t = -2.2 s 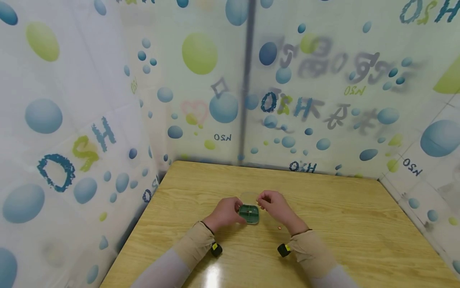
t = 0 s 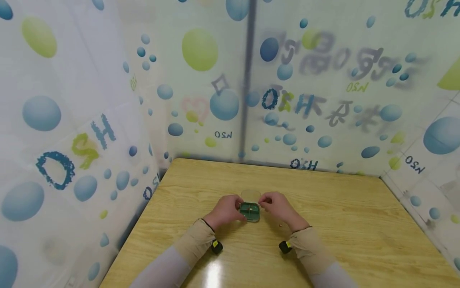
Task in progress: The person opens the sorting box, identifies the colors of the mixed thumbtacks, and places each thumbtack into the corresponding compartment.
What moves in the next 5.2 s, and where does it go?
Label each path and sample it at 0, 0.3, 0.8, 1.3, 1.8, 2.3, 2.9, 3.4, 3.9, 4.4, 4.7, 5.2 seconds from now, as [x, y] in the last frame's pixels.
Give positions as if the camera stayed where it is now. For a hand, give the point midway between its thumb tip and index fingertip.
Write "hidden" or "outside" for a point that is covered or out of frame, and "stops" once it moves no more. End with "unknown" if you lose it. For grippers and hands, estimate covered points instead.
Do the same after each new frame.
red thumbtack: [280, 225] [280, 225] [280, 225] [280, 225] hidden hidden hidden hidden [277, 195] [285, 190] [289, 189] [298, 187]
right hand: [256, 204] [264, 205] [271, 217] [277, 225] [274, 223] [272, 212] [273, 205] [273, 203] [274, 196] [281, 189] [285, 188] [294, 186]

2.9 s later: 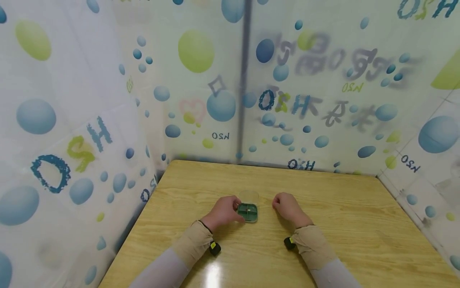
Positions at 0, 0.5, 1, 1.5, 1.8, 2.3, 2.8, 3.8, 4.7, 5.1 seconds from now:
red thumbtack: hidden hidden [275, 195] [282, 190] [286, 189] [295, 187] [290, 186] [255, 204] [251, 213] [249, 217]
right hand: [270, 206] [271, 203] [271, 196] [278, 190] [283, 188] [292, 186] [287, 185] [250, 207] stops

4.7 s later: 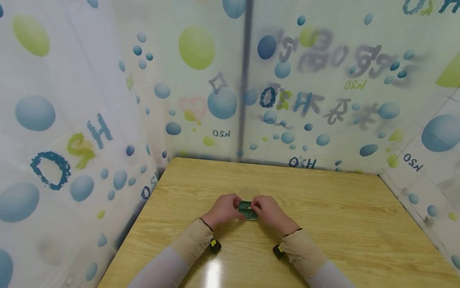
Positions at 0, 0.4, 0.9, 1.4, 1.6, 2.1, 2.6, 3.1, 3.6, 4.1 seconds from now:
left hand: [240, 211] [240, 212] [240, 210] [239, 193] [237, 193] [237, 195] [239, 199] [239, 203] [239, 207] [239, 208]
right hand: [248, 208] [249, 207] [255, 206] [257, 202] [256, 200] [255, 199] [253, 200] [251, 205] stops

